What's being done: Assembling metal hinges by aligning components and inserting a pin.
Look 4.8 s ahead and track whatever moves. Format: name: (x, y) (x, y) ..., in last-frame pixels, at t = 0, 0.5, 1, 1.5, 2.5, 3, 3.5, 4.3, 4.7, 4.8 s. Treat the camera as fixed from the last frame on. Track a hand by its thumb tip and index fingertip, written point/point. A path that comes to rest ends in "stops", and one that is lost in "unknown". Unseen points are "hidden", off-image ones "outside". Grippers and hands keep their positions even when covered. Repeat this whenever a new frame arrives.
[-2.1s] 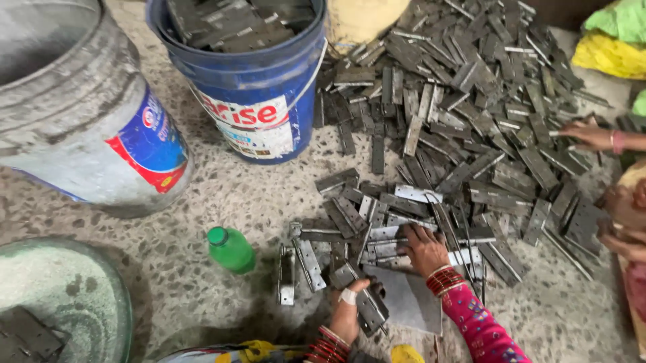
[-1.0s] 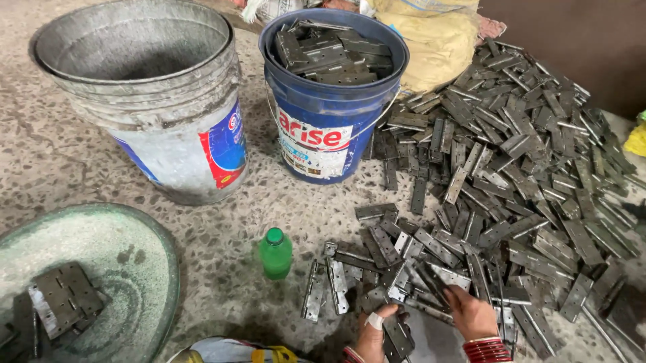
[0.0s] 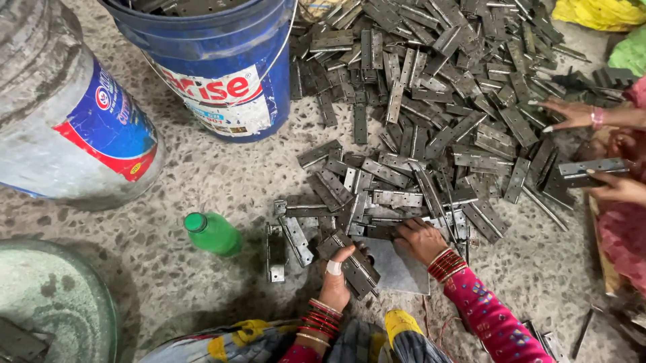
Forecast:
stack of metal hinges: (349, 262) (351, 264) (352, 268) (352, 269) (400, 251) (394, 252) (399, 252) (401, 252) (398, 253) (396, 252)
large steel bolt: hidden hidden hidden hidden (434, 257) (434, 267) (467, 250) (405, 266) (405, 257) (419, 255)
left hand: (349, 249)/(359, 245) (345, 246)/(359, 244) (350, 253)/(356, 249) (344, 252)/(356, 247) (413, 266)/(395, 235) (406, 265)/(390, 235) (411, 265)/(393, 235) stops
right hand: (398, 241)/(400, 228) (400, 228)/(403, 223) (353, 211)/(364, 204) (372, 210)/(376, 205) (417, 273)/(424, 253) (444, 301)/(452, 290) (464, 297)/(465, 285) (423, 301)/(427, 283) (427, 297)/(430, 279) (436, 297)/(435, 281)

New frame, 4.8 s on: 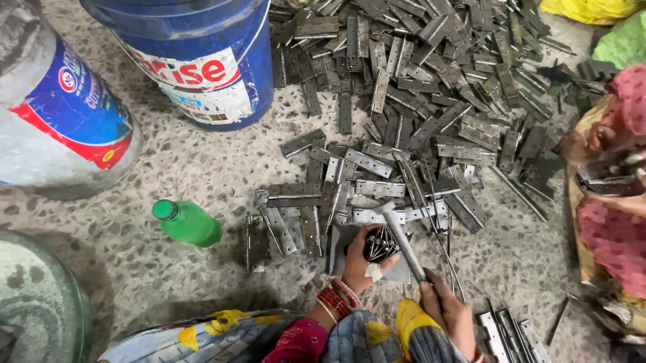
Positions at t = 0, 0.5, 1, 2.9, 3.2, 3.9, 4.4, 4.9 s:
stack of metal hinges: (383, 244) (386, 246) (383, 245) outside hidden hidden hidden hidden
stack of metal hinges: hidden hidden hidden hidden hidden hidden (261, 215) (275, 214)
large steel bolt: (405, 246) (451, 233) (459, 232) hidden (408, 279) stops
left hand: (398, 259)/(382, 229) (398, 257)/(380, 228) (397, 258)/(378, 229) outside (204, 179)/(216, 170) (255, 207)/(260, 199) (271, 206)/(272, 201) (283, 206)/(285, 205)
right hand: (422, 288)/(421, 272) (452, 284)/(456, 266) (455, 281)/(458, 263) unknown

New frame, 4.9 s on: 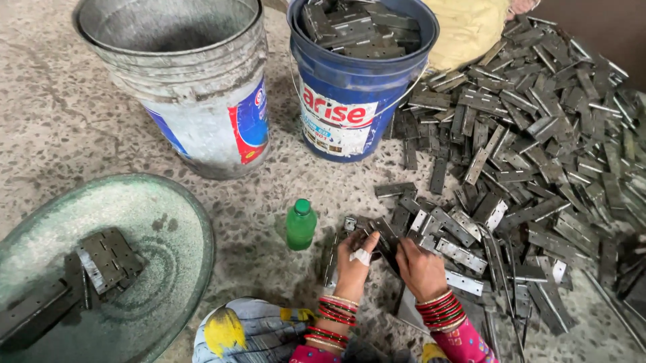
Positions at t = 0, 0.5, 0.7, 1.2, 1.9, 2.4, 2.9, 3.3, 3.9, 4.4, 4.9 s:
stack of metal hinges: (365, 240) (371, 249) (355, 254) (359, 256) (360, 258) (364, 265) (373, 265) (373, 265) (377, 263) (375, 257) (369, 258)
left hand: (377, 235)/(375, 236) (366, 237)/(369, 235) (359, 238)/(358, 238) (364, 232)/(361, 232) (359, 239)/(359, 239) (367, 243)/(367, 241) (379, 244)/(376, 241) (384, 244)/(380, 240) (381, 241)/(384, 239) (377, 240)/(374, 236) (373, 240)/(378, 239)
right hand: (400, 250)/(404, 241) (398, 228)/(403, 224) (387, 250)/(389, 231) (400, 232)/(399, 229) (374, 267)/(376, 262) (432, 315)/(441, 296) (429, 312)/(441, 308) (444, 296)/(450, 297) (404, 260)/(404, 259) (409, 267)/(408, 255) (446, 301)/(452, 282)

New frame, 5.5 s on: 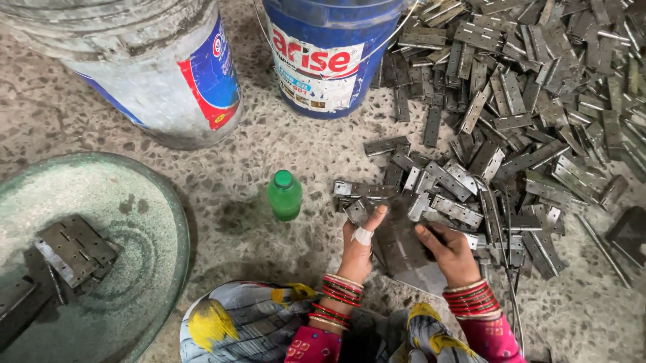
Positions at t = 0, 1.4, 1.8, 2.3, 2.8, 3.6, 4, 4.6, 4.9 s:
stack of metal hinges: (365, 224) (365, 233) (371, 229) (363, 225) (345, 232) (348, 228) (359, 239) (366, 238) (375, 237)
left hand: (379, 210)/(375, 202) (367, 207)/(361, 200) (377, 216)/(370, 208) (362, 205)/(376, 207) (347, 214)/(340, 211) (343, 205)/(344, 203) (372, 226)/(365, 217) (377, 230)/(370, 219) (374, 216)/(376, 214)
right hand: (421, 231)/(420, 226) (406, 214)/(413, 194) (414, 218)/(408, 215) (388, 237)/(392, 220) (373, 219)/(377, 201) (381, 235)/(383, 222) (395, 227)/(395, 217) (400, 231)/(401, 226) (401, 227)/(405, 221)

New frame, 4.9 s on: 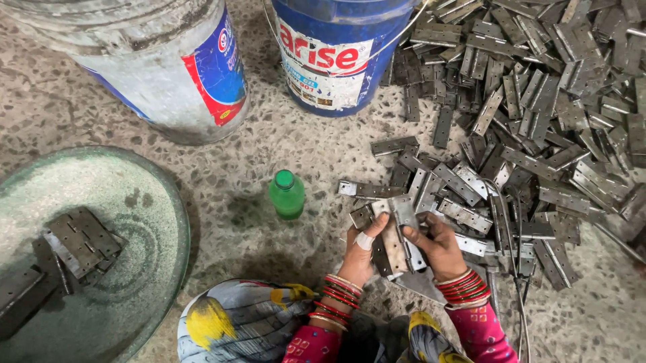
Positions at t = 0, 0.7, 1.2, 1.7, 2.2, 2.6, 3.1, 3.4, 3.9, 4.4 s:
stack of metal hinges: (384, 238) (369, 234) (371, 233) (378, 233) (406, 252) (432, 242) (462, 248) (461, 252) stops
large steel bolt: (493, 298) (493, 298) (493, 298) (493, 298) (493, 298) (488, 283) (494, 288) (627, 289) (565, 274) (535, 272)
left hand: (383, 217)/(385, 215) (374, 215)/(367, 209) (374, 217)/(368, 209) (383, 218)/(381, 211) (411, 237)/(413, 231) (452, 254)/(441, 237) (473, 266)/(465, 233) (472, 270)/(466, 238) stops
right hand: (411, 229)/(415, 222) (390, 205)/(388, 196) (439, 265)/(450, 242) (435, 264)/(437, 257) (437, 243)/(442, 237) (478, 305)/(490, 302) (486, 314)/(498, 313) (589, 329)/(589, 313) (547, 319)/(559, 299) (522, 314)/(536, 295)

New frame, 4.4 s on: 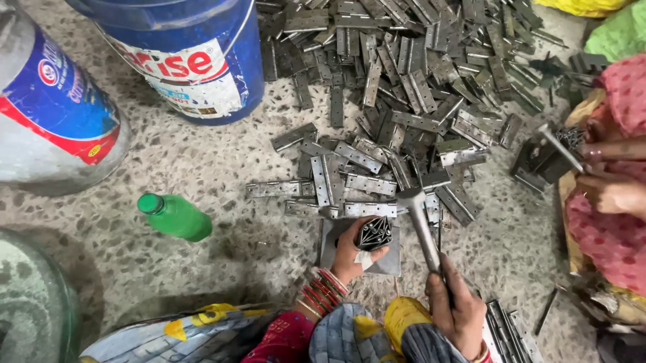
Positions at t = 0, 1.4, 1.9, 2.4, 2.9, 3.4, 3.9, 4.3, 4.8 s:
stack of metal hinges: (373, 233) (334, 228) outside hidden hidden hidden hidden hidden hidden
large steel bolt: (423, 235) hidden hidden (416, 283) (416, 283) (416, 283) (416, 283) (416, 283) hidden
left hand: (386, 244)/(378, 216) (327, 210)/(330, 206) outside (281, 211)/(285, 203) (317, 229)/(316, 225) (323, 232)/(323, 228) (319, 233)/(328, 230) (321, 234)/(326, 233) (321, 231)/(323, 228)

